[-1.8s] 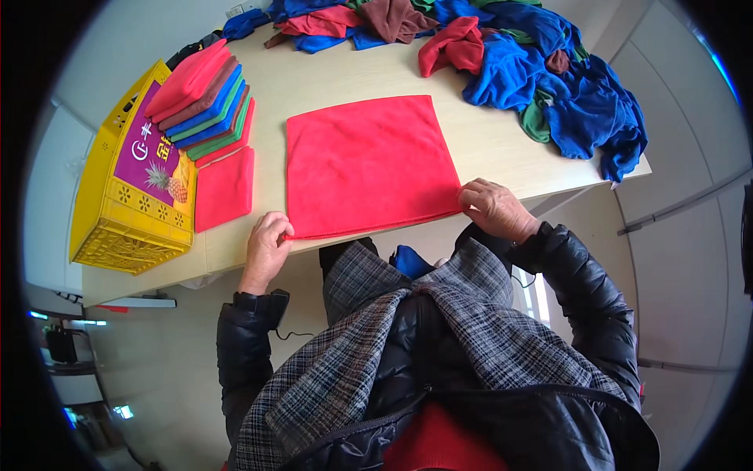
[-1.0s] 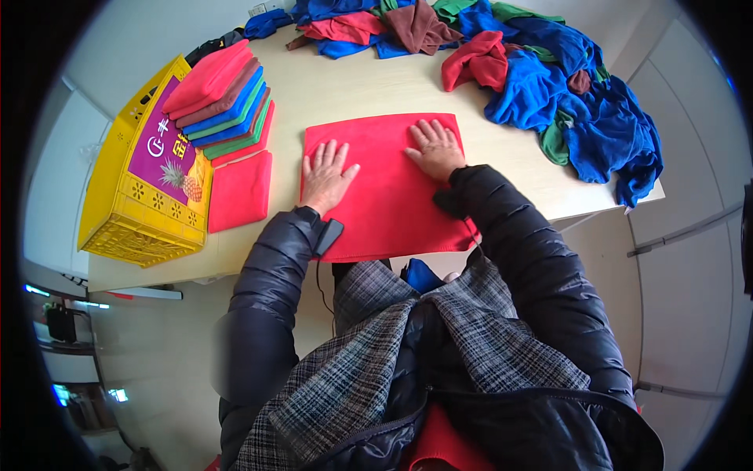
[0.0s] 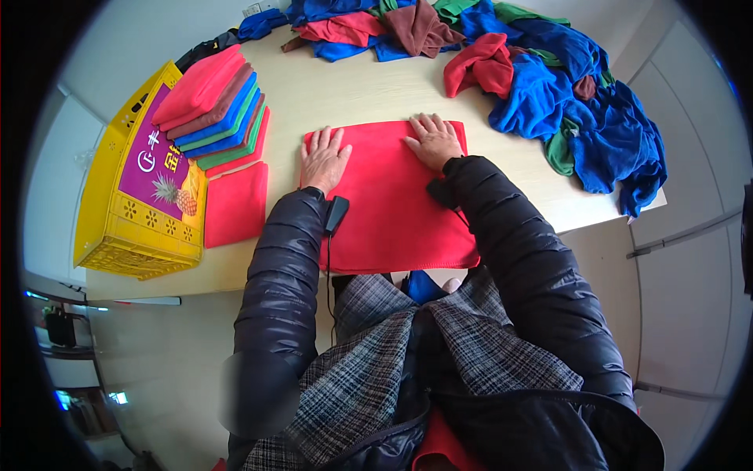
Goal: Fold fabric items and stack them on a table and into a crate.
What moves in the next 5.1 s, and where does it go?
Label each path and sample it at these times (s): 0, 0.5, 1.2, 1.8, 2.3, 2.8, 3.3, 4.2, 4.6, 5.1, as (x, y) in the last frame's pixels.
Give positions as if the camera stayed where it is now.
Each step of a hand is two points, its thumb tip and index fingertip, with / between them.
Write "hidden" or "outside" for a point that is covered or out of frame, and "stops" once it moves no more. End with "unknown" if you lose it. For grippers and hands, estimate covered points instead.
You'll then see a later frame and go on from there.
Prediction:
left hand: (348, 148)/(337, 128) (328, 166)/(313, 146) (346, 263)/(335, 229) (317, 280)/(321, 264) (298, 212)/(292, 206) (312, 176)/(306, 172) (311, 198)/(302, 204) (309, 205)/(298, 210) (329, 207)/(315, 198) (364, 216)/(354, 185)
right hand: (404, 141)/(410, 117) (450, 153)/(458, 130) (470, 228)/(471, 197) (477, 257)/(463, 231) (480, 208)/(472, 194) (460, 163)/(461, 167) (469, 183)/(475, 182) (473, 188)/(480, 188) (439, 197)/(443, 177) (405, 217)/(407, 187)

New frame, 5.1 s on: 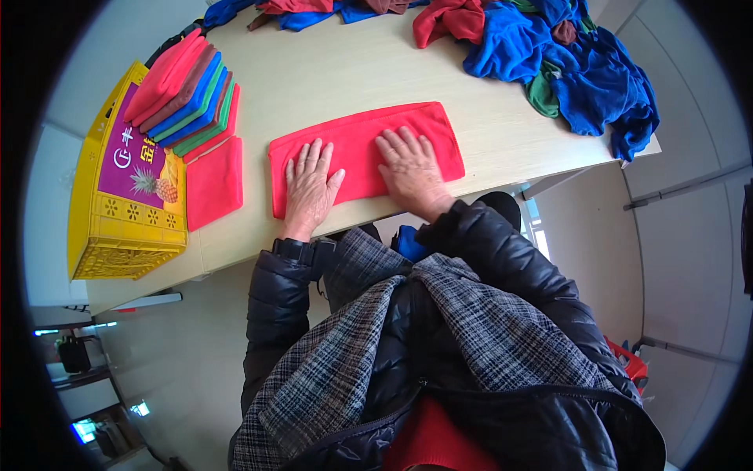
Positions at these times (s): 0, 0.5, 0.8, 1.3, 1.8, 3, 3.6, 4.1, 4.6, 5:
left hand: (340, 173)/(326, 143) (320, 169)/(301, 143) (377, 172)/(367, 140) (324, 158)/(306, 134) (310, 168)/(287, 150) (384, 219)/(371, 186) (382, 219)/(370, 186) (385, 219)/(371, 186) (292, 185)/(267, 184) (300, 175)/(286, 177)
right hand: (381, 168)/(381, 139) (421, 145)/(425, 116) (384, 156)/(388, 125) (413, 133)/(425, 105) (351, 182)/(349, 147) (393, 211)/(379, 179) (392, 208)/(378, 180) (396, 205)/(382, 181) (390, 215)/(375, 187) (387, 219)/(372, 188)

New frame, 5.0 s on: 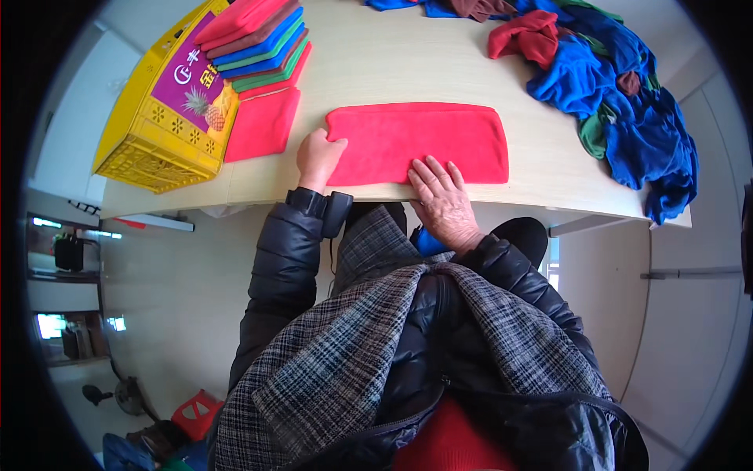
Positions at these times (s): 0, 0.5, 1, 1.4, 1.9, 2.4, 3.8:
red cloth: (418, 142) (411, 143) (387, 148) (395, 141) (437, 137) (440, 141) (437, 144)
left hand: (347, 141)/(333, 139) (327, 136)/(333, 130) (299, 132)/(306, 126) (332, 99)/(339, 98) (457, 114)/(451, 119) (442, 112)/(430, 124) (448, 175)/(428, 127)
right hand: (418, 204)/(413, 171) (415, 209)/(410, 173) (391, 182)/(390, 152) (383, 163)/(385, 135) (396, 212)/(395, 175) (404, 212)/(402, 181) (446, 137)/(453, 111)

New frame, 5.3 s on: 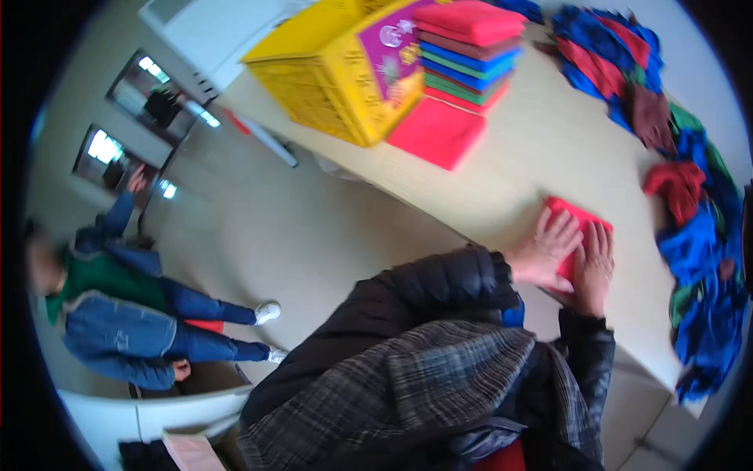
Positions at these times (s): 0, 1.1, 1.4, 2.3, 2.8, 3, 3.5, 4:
left hand: (569, 288)/(578, 230) (554, 227)/(553, 192) (553, 277)/(564, 236) (553, 264)/(565, 241) (552, 263)/(563, 239) (546, 266)/(557, 243) (524, 264)/(543, 246) (521, 268)/(536, 253)
right hand: (580, 245)/(594, 224) (567, 241)/(585, 222) (569, 242)/(587, 223) (573, 239)/(590, 219) (572, 240)/(590, 220) (571, 240)/(589, 221) stops

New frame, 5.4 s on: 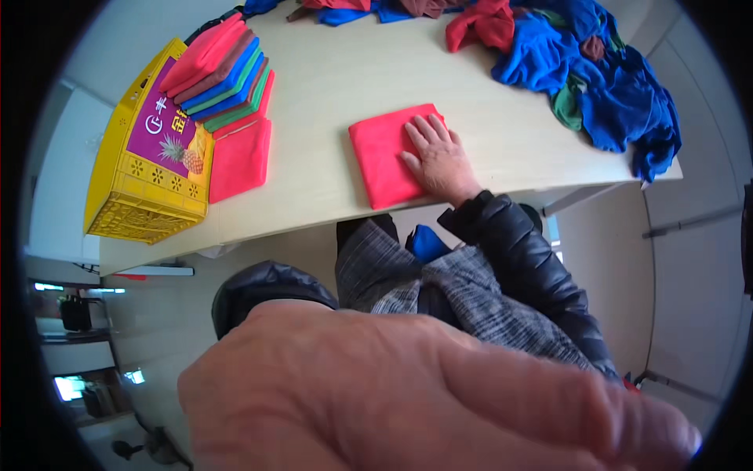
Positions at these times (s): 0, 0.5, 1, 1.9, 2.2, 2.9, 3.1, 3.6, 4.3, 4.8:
left hand: (286, 327)/(333, 327) (612, 469)/(623, 466) outside (190, 418)/(231, 415) (386, 156)/(379, 141) (405, 166)/(391, 135) (407, 156)/(390, 128) (387, 145)/(366, 125) (433, 143)/(414, 116) (433, 148)/(413, 118)

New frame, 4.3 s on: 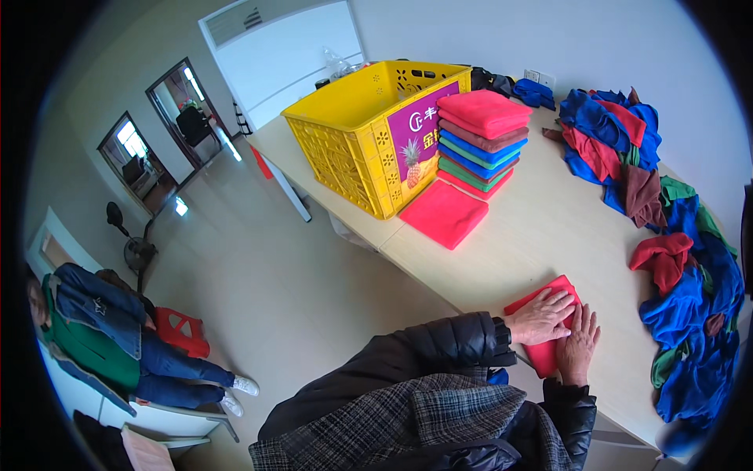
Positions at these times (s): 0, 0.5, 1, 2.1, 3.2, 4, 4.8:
left hand: (566, 334)/(571, 304) (564, 337)/(570, 306) (561, 337)/(570, 305) (563, 336)/(566, 307) (553, 334)/(561, 300) (548, 345)/(557, 310) (544, 317)/(556, 291)
right hand: (563, 326)/(581, 306) (560, 326)/(579, 306) (561, 329)/(580, 308) (551, 336)/(571, 311) (558, 348)/(580, 330) (551, 343)/(576, 325) (549, 321)/(572, 304)

